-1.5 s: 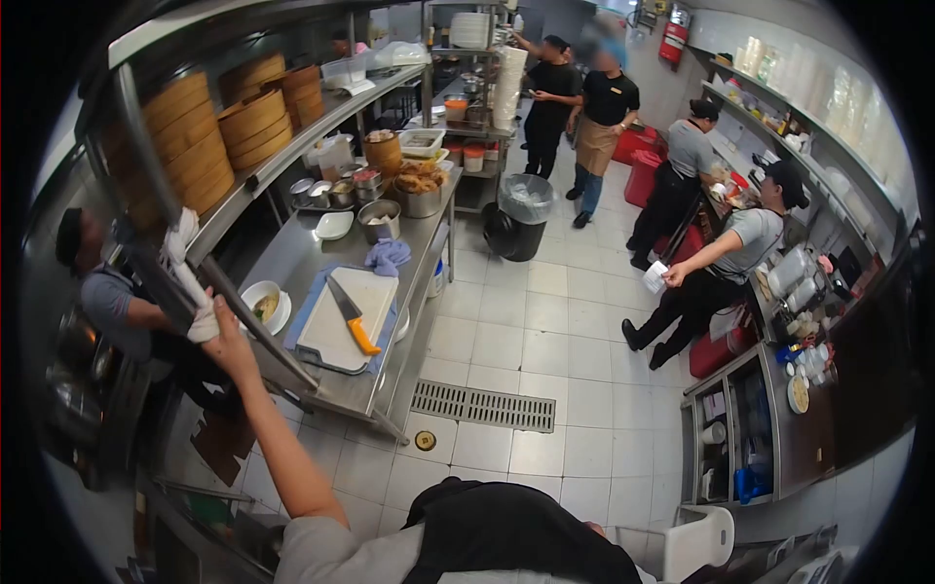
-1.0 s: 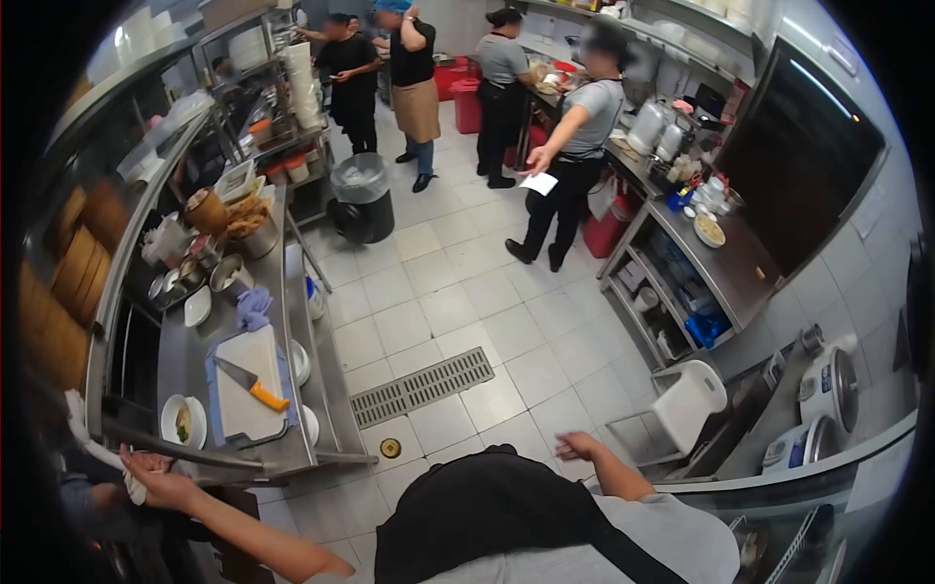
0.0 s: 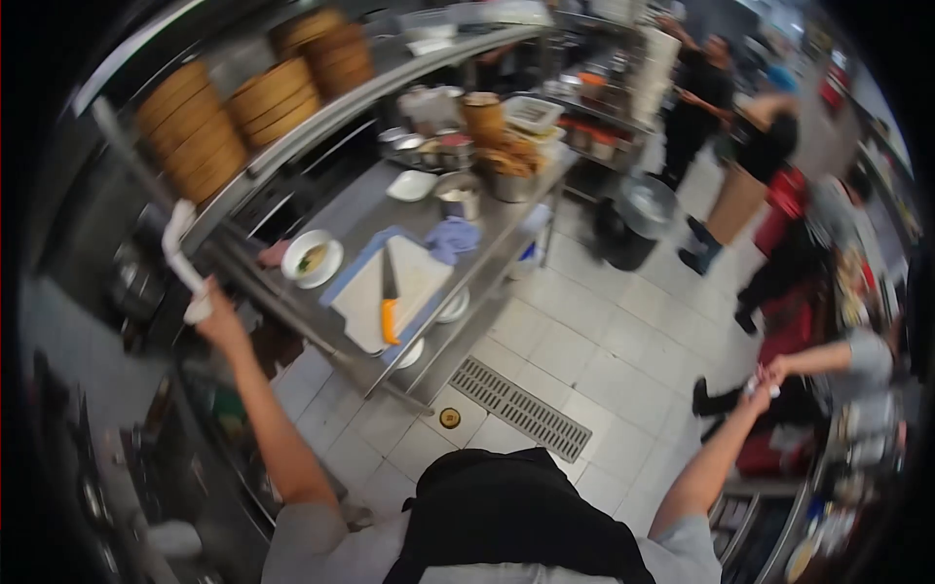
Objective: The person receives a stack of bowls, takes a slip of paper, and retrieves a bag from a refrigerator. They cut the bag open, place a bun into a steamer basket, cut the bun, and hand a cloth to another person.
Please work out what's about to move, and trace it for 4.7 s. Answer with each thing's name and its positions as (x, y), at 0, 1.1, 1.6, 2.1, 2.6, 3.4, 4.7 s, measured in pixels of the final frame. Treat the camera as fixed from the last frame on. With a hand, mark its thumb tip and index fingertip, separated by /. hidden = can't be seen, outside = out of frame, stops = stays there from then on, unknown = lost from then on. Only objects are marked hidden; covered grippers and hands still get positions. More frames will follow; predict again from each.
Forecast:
white paper order slip: (761, 387) (499, 185) (498, 133) (491, 110) (477, 83) (455, 56) hidden
long white towel: (180, 257) (207, 288) stops
left hand: (209, 275)/(212, 281) (485, 204)/(480, 193) (478, 165)/(467, 159) (480, 150)/(475, 150) (461, 137)/(455, 136) (280, 502)/(266, 515) unknown
right hand: (769, 361)/(763, 356) (501, 188)/(485, 198) (501, 151)/(500, 152) (480, 123)/(477, 122) (460, 100)/(455, 102) (444, 66)/(450, 67) (477, 364)/(470, 366)

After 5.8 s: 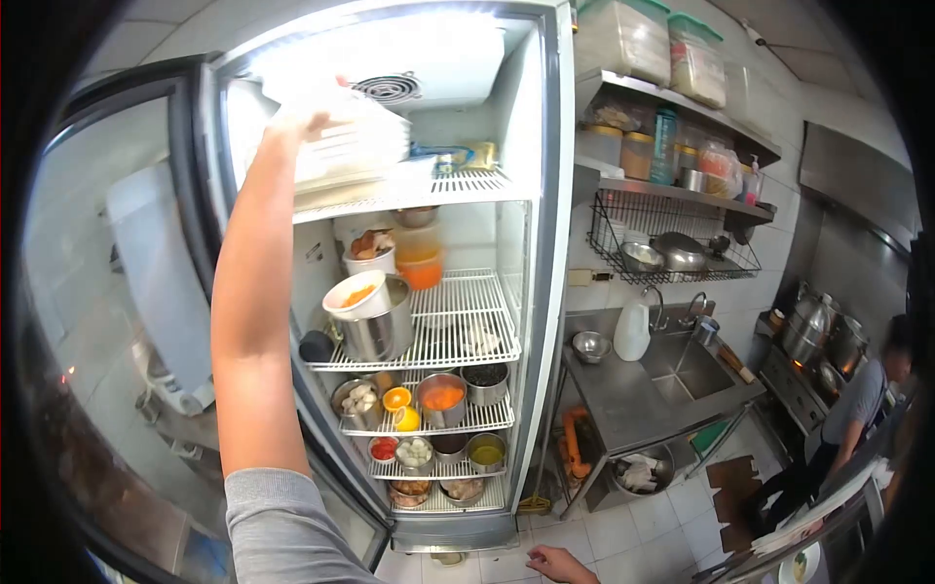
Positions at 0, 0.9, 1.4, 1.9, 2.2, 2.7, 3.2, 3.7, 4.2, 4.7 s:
large white bun: hidden hidden (249, 90) (563, 523) outside outside outside outside outside outside
clear plastic bag: hidden hidden (243, 95) (555, 318) outside outside outside outside outside outside
left hand: (335, 89)/(334, 83) (294, 79)/(291, 76) (211, 118)/(208, 123) (445, 334)/(438, 309) (692, 573)/(697, 576) outside outside/(774, 580) outside outside unknown
right hand: (528, 563)/(531, 554) (546, 566)/(553, 559) (566, 554)/(573, 545) (604, 579)/(644, 531) outside unknown

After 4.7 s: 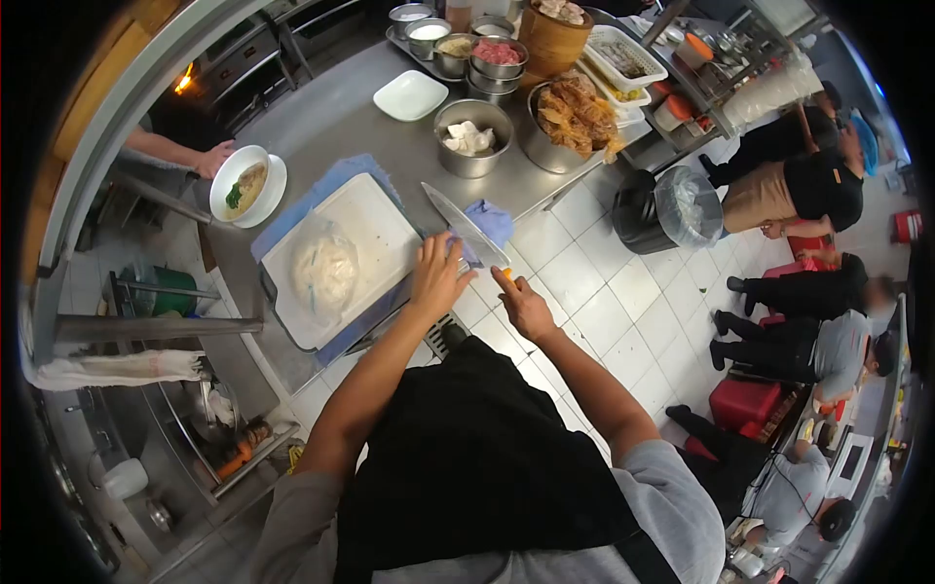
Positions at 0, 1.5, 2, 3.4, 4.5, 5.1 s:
orange-handled knife: (479, 245) (527, 333) (447, 269) (311, 308) (330, 288) (385, 229)
crumpled blue cloth: (484, 231) (449, 222) (409, 188) stops
left hand: (471, 268)/(461, 236) (436, 205)/(419, 185) (337, 251)/(283, 230) (329, 289)/(303, 279) (344, 255)/(323, 236) (314, 296)/(285, 279)
right hand: (503, 296)/(497, 267) (556, 356)/(549, 363) (490, 298)/(494, 299) (409, 301)/(409, 287) (390, 291)/(389, 280) (448, 234)/(442, 212)

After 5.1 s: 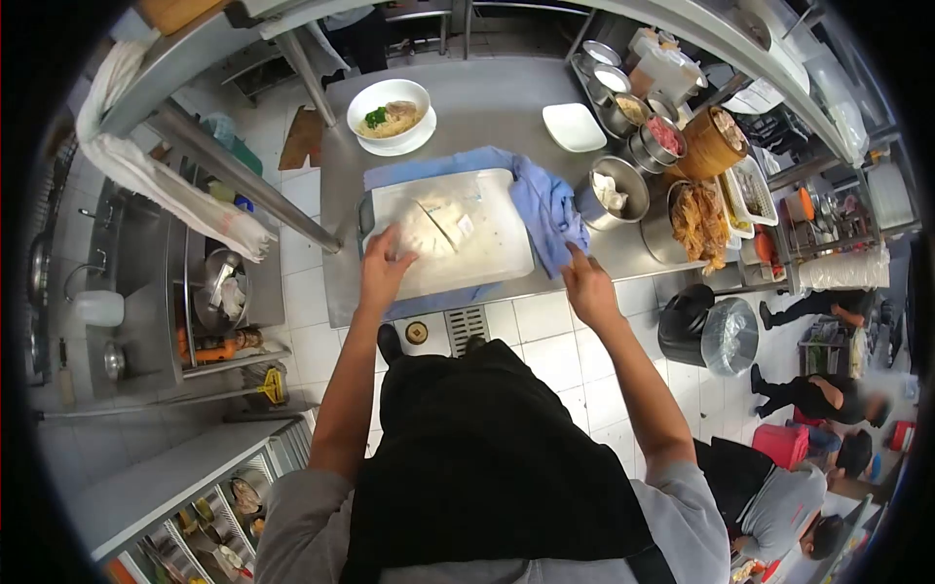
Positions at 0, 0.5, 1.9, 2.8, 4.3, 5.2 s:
large white bun: (435, 226) (421, 229) (492, 243) (448, 226) (454, 230) (464, 233)
clear plastic bag: (435, 226) (419, 228) (435, 256) (337, 314) (402, 252) hidden
orange-handled knife: (565, 241) (515, 207) (515, 207) (515, 207) (515, 207) (526, 206)
left hand: (416, 251)/(397, 221) (398, 246)/(389, 218) (410, 221)/(407, 215) (336, 291)/(333, 278) (427, 256)/(407, 197) (454, 273)/(451, 198)
right hand: (567, 265)/(570, 245) (429, 259)/(435, 208) (546, 229)/(487, 210) (459, 248)/(437, 196) (482, 252)/(505, 196) (539, 241)/(543, 214)

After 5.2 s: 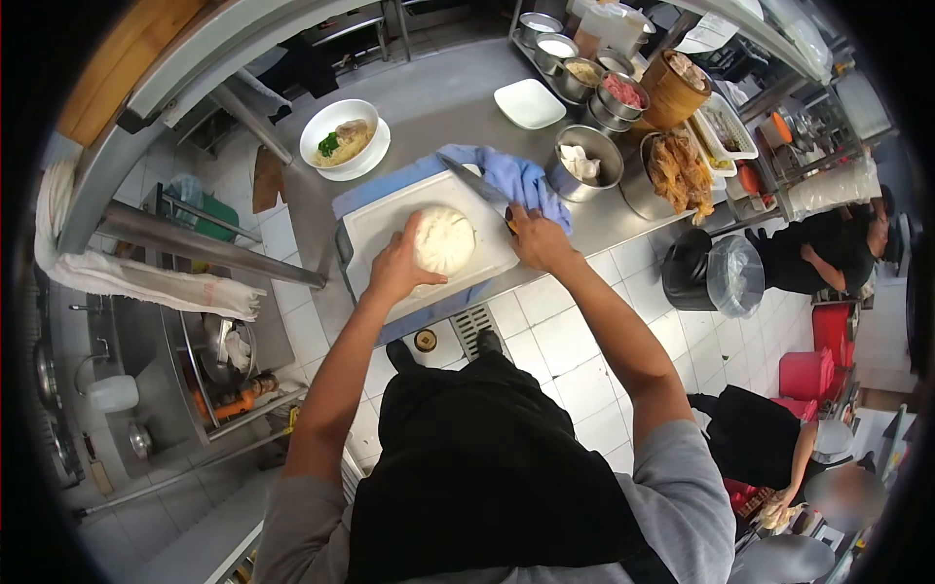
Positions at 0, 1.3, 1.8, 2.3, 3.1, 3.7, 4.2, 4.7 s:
clear plastic bag: hidden hidden hidden hidden hidden (412, 239) (665, 289) (732, 286)
orange-handled knife: (494, 201) (457, 252) (445, 238) (462, 251) (564, 362) (527, 193) (525, 207) (525, 207)
left hand: (442, 282)/(420, 208) (447, 275)/(409, 213) (447, 275)/(413, 215) (468, 231)/(439, 198) (468, 230)/(443, 201) (377, 200)/(411, 216) (684, 306)/(667, 281) (703, 281)/(695, 282)
right hand: (519, 229)/(517, 201) (499, 298)/(508, 285) (475, 275)/(480, 271) (471, 276)/(472, 266) (594, 390)/(598, 386) (536, 224)/(541, 210) (675, 280)/(657, 261) (731, 277)/(723, 279)

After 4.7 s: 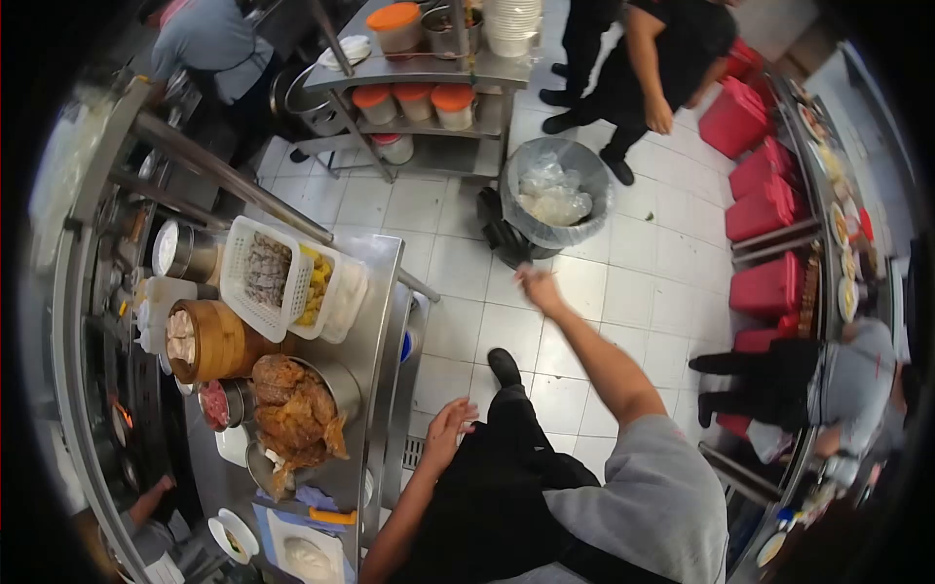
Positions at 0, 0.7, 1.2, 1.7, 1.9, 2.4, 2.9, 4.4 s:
large white bun: (307, 559) (307, 559) (307, 559) (307, 559) (307, 559) (307, 559) (313, 567) outside
right hand: (520, 270)/(517, 277) (542, 138)/(557, 130) unknown

